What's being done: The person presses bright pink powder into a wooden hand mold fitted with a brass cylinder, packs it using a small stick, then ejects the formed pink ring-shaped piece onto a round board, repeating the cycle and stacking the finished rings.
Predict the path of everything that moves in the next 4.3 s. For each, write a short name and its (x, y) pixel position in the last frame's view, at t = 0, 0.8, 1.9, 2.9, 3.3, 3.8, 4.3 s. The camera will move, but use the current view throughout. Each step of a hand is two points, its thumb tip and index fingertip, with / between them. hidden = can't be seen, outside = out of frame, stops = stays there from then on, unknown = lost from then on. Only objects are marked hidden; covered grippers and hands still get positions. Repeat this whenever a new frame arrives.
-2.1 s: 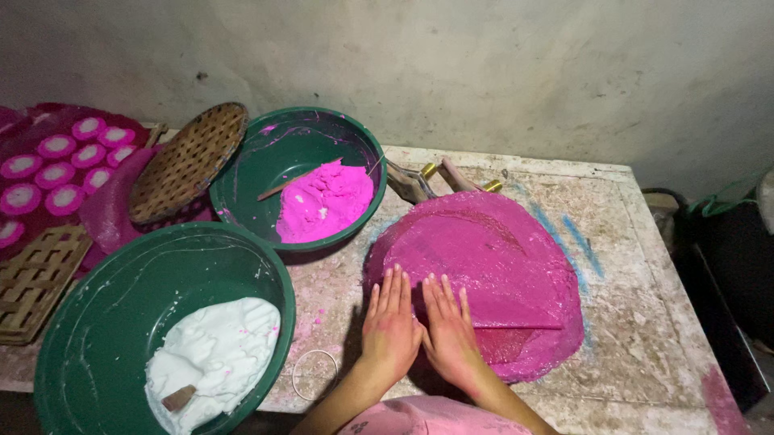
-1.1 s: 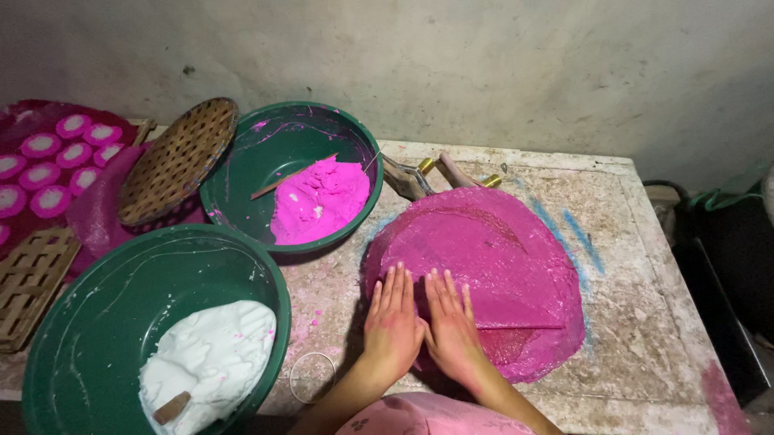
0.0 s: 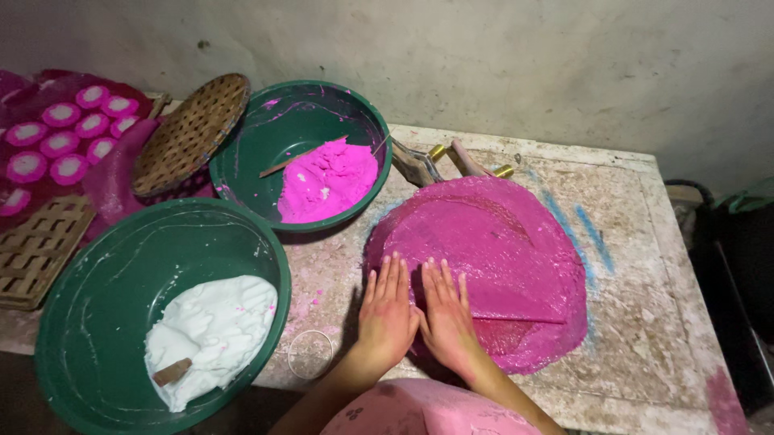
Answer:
round pink mesh sheet: (480, 261) (475, 258) (467, 270) (528, 235) (506, 240) (494, 261) (481, 275)
left hand: (414, 309)/(401, 262) (416, 315)/(416, 284) (379, 286)/(355, 269) (475, 212)/(454, 171) (443, 255)/(422, 207) (422, 257)/(406, 215) (398, 277)/(393, 259)
right hand: (415, 307)/(428, 265) (494, 287)/(501, 284) (510, 277)/(540, 264) (593, 244)/(597, 233) (570, 266)/(573, 258) (570, 275)/(583, 262) (562, 291)/(568, 276)

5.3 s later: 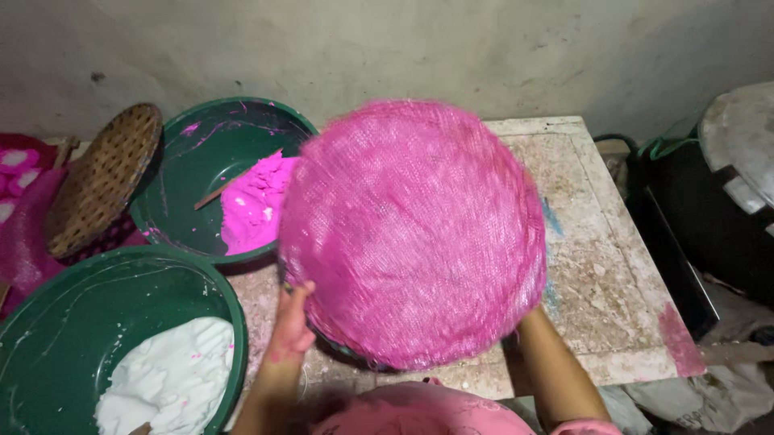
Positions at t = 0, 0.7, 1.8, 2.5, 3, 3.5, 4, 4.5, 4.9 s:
round pink mesh sheet: (414, 233) (423, 285) (430, 247) stops
round tray stacked with pink mesh: (411, 239) (423, 289) (430, 251) stops
thin white plastic ring: (283, 381) (283, 381) (383, 301) (391, 292) stops
wooden hand press with brass cylinder: (407, 159) (407, 159) (511, 176) outside (30, 365) (114, 216) (143, 205) (153, 195) (152, 197)
small flat wooden stick: (223, 191) (223, 191) (223, 191) (223, 191) (223, 191) (264, 162) (259, 163) (262, 198) (274, 194)
left hand: (312, 283)/(309, 259) (361, 314)/(349, 287) (385, 329)/(385, 315) (304, 429)/(311, 411) (164, 363)/(199, 337) (179, 226)/(183, 222) (201, 214)/(200, 215) (213, 195)/(201, 192) (217, 195)/(201, 192)
right hand: (470, 236)/(460, 224) (447, 186)/(453, 181) (526, 201)/(528, 208) (360, 405)/(376, 367) (347, 248)/(330, 234) (216, 187)/(215, 182) (279, 156)/(284, 154) (284, 201)/(288, 199) (315, 226)/(313, 223)

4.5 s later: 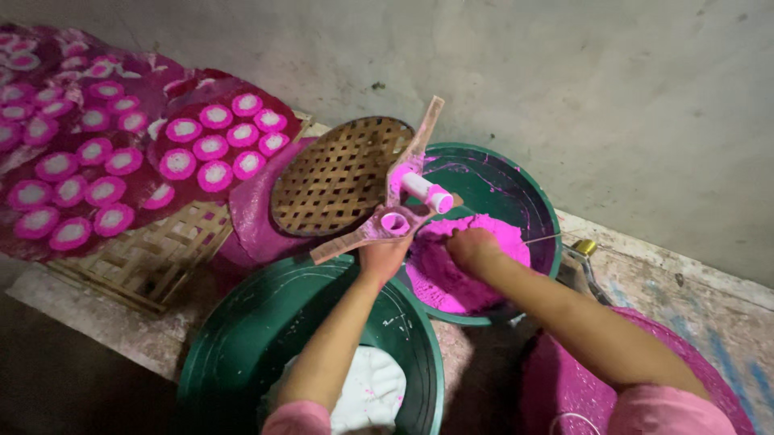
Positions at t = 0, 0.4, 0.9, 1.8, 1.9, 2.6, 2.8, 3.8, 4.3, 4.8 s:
wooden hand press with brass cylinder: (394, 219) (398, 223) (418, 233) (427, 237) (445, 241) (422, 212) (433, 216) (418, 238) (438, 251) (421, 216)
small flat wooden stick: (438, 239) (467, 249) (523, 269) (499, 254) (483, 253) (471, 284) (499, 259) (482, 261) (475, 269) (469, 275)
left hand: (416, 226)/(406, 218) (421, 230)/(409, 220) (440, 243)/(434, 215) (442, 252)/(447, 222) (452, 254)/(455, 229) (434, 222)/(423, 189) (442, 229)/(439, 199) (437, 262)/(426, 228) (452, 261)/(451, 234) (428, 235)/(428, 201)
right hand: (455, 251)/(456, 248) (480, 292)/(475, 287) (555, 290)/(526, 270) (554, 269)/(517, 251) (510, 269)/(492, 258) (481, 295)/(475, 266) (495, 268)/(490, 244) (538, 279)/(524, 261) (479, 284)/(474, 278) (471, 290)/(468, 264)

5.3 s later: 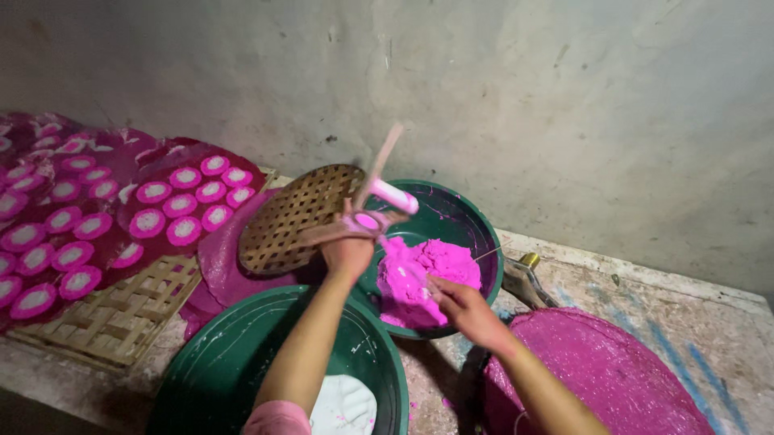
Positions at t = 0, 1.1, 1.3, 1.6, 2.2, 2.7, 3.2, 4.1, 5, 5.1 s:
thin white plastic ring: (532, 424) (532, 424) (532, 424) (532, 424) (532, 424) (532, 424) (532, 424) outside (530, 397) (522, 371)
wooden hand press with brass cylinder: (365, 220) outside (579, 433) outside outside (563, 431) (543, 411) (627, 401) outside outside
left hand: (380, 226)/(356, 204) outside outside/(576, 433) (509, 415)/(579, 342) (478, 359)/(488, 347) (457, 350)/(468, 356) (455, 323)/(464, 333) outside/(498, 384) (532, 431)/(506, 357) (517, 397)/(489, 331)
right hand: (438, 298)/(433, 281) outside outside/(646, 424) outside outside outside outside outside outside outside

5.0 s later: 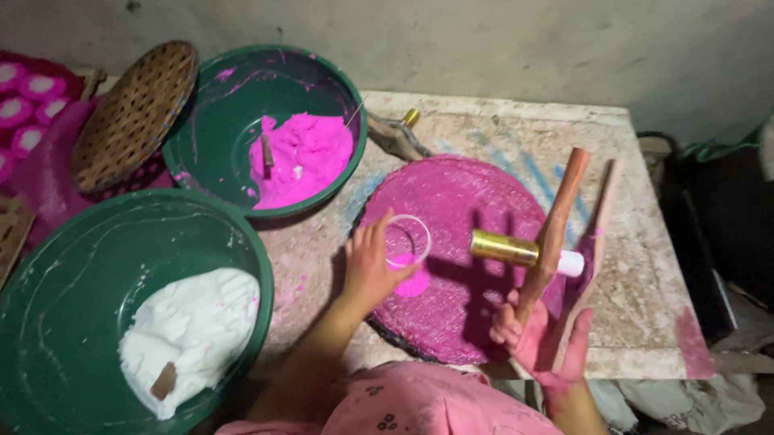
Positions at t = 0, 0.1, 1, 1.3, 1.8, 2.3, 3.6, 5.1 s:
thin white plastic ring: (404, 240) (403, 222) (401, 253) (400, 255) (398, 252) (395, 250) (400, 264) (400, 264)
wooden hand press with brass cylinder: (559, 257) (552, 258) (563, 262) (545, 270) (461, 285) (550, 236) (443, 263) (428, 227)
left hand: (418, 268)/(387, 213) (409, 246)/(375, 195) (387, 285)/(392, 259) (410, 285)/(406, 247) (439, 272)/(440, 261) (384, 273)/(383, 263) (334, 192)/(370, 194) (343, 184)/(364, 187)
right hand: (594, 314)/(512, 297) (584, 303)/(514, 303) (593, 303)/(519, 309) (576, 312)/(500, 298) (502, 324)/(491, 277) (528, 312)/(524, 283) (483, 267)/(476, 309) (459, 236)/(483, 262)

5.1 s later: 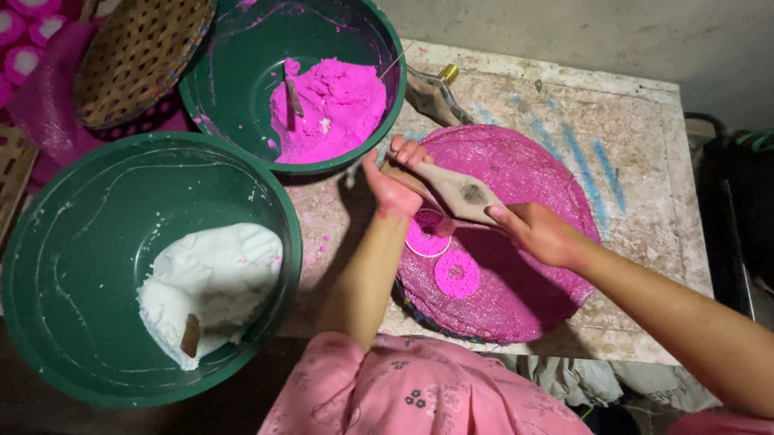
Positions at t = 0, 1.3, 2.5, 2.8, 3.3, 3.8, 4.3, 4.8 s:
thin white plastic ring: (427, 233) (433, 183) (429, 223) stops
wooden hand press with brass cylinder: (460, 197) (593, 242) (460, 211) (428, 197) (456, 191) (471, 174) stops
left hand: (373, 143)/(396, 149) (422, 188)/(402, 134) (377, 133)/(396, 148) (352, 135)/(358, 156) (379, 131)/(391, 141) (425, 193)/(432, 198) (420, 101)/(426, 132) (427, 143)/(435, 146)
right hand: (493, 210)/(512, 238) (618, 288)/(554, 281) (496, 221)/(498, 258) (461, 207)/(463, 224) (490, 203)/(494, 215) (508, 206)/(497, 227) (496, 192)/(507, 224) (503, 196)/(504, 220)

